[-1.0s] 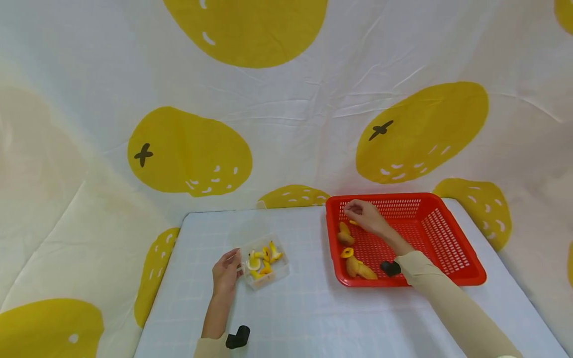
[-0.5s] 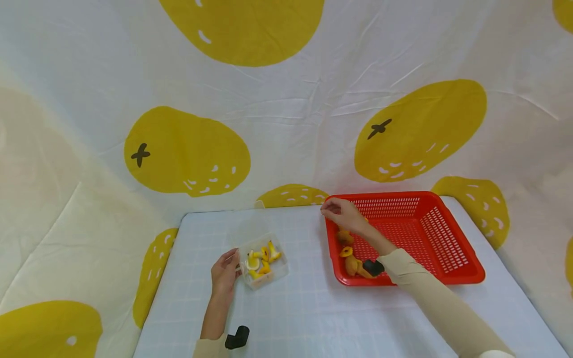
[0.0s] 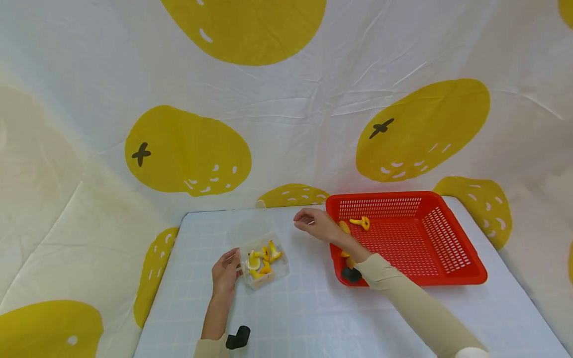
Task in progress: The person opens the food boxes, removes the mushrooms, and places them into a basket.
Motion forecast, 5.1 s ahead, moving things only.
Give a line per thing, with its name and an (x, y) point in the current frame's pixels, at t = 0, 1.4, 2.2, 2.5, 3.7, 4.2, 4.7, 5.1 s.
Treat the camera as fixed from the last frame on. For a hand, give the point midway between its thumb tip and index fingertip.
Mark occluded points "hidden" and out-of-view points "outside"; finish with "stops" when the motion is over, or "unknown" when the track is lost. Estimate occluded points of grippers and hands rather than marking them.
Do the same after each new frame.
yellow chanterelle mushroom: (256, 255) hidden (250, 264) (255, 259) (314, 227) (339, 220) (354, 221) (358, 231)
right hand: (294, 225) (249, 271) (252, 270) (256, 261) (313, 224) (340, 217) (355, 220) (359, 230)

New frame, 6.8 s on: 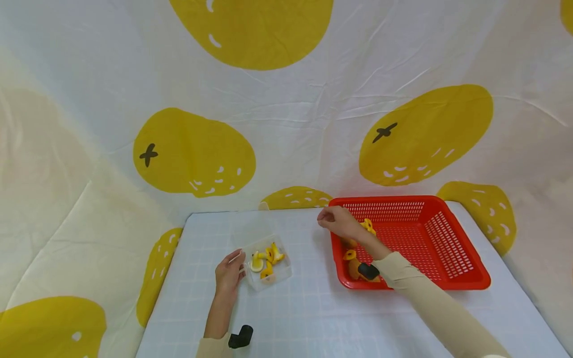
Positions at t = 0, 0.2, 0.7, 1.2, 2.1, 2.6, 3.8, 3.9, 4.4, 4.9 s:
yellow chanterelle mushroom: (267, 271) (267, 271) (267, 271) (267, 271) (261, 271) (267, 257) (334, 227) (340, 228) (361, 240) (364, 252)
right hand: (318, 224) (306, 228) (278, 244) (262, 265) (259, 272) (268, 255) (339, 229) (345, 230) (365, 242) (368, 253)

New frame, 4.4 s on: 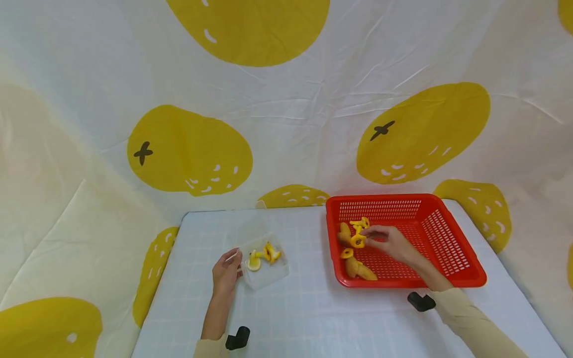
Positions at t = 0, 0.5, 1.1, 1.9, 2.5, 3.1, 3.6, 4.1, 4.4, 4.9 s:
yellow chanterelle mushroom: (358, 239) (362, 250) stops
yellow chanterelle mushroom: (254, 263) (254, 263) (254, 263) (254, 263) (254, 263) (254, 263) (254, 263) (253, 267) (256, 269) (264, 255)
right hand: (363, 240) (366, 252) (360, 248) (322, 234) (288, 239) (266, 247) (255, 255) (252, 268) (256, 268) (265, 257)

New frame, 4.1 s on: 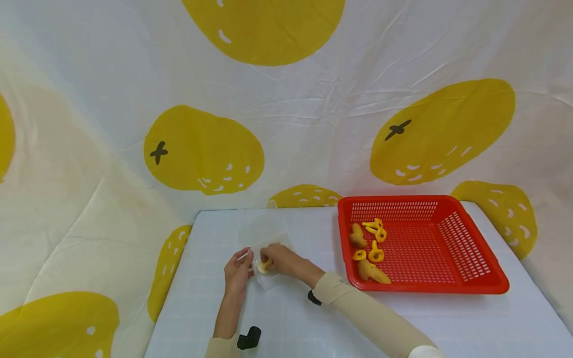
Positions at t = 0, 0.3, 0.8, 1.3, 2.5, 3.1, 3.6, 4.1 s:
yellow chanterelle mushroom: (264, 266) (267, 269) (275, 255) (297, 240) (369, 240) (386, 260) (394, 263) (398, 271)
right hand: (263, 267) (267, 268) (276, 257) (299, 242) (375, 242) (391, 260) (397, 264) (399, 257)

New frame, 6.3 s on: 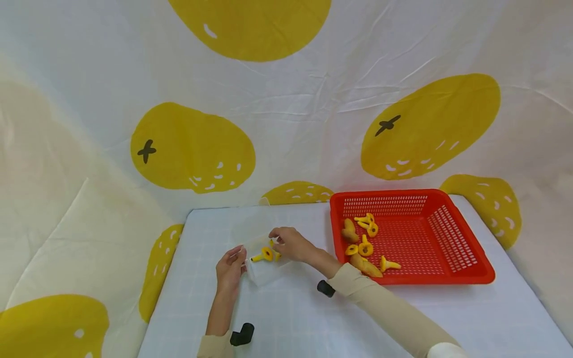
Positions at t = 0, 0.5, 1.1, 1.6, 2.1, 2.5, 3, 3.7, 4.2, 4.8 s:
yellow chanterelle mushroom: (276, 251) hidden hidden (270, 251) (296, 238) (321, 226) (351, 226) (379, 243) (378, 249) (378, 249)
right hand: (269, 245) (267, 257) (261, 258) (267, 251) (293, 236) (318, 224) (351, 223) (377, 241) (375, 240) (359, 228)

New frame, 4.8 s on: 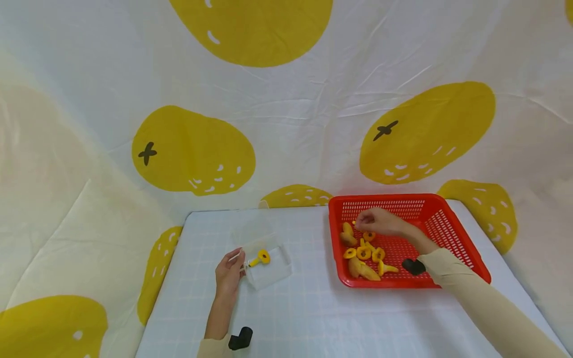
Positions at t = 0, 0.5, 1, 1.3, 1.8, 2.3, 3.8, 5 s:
yellow chanterelle mushroom with dark stem tip: (261, 259) (261, 259) (261, 259) (261, 259) (261, 259) (258, 259) (268, 253) (341, 220)
right hand: (357, 231) (329, 228) (296, 234) (280, 240) (262, 252) (255, 263) (266, 258) (340, 224)

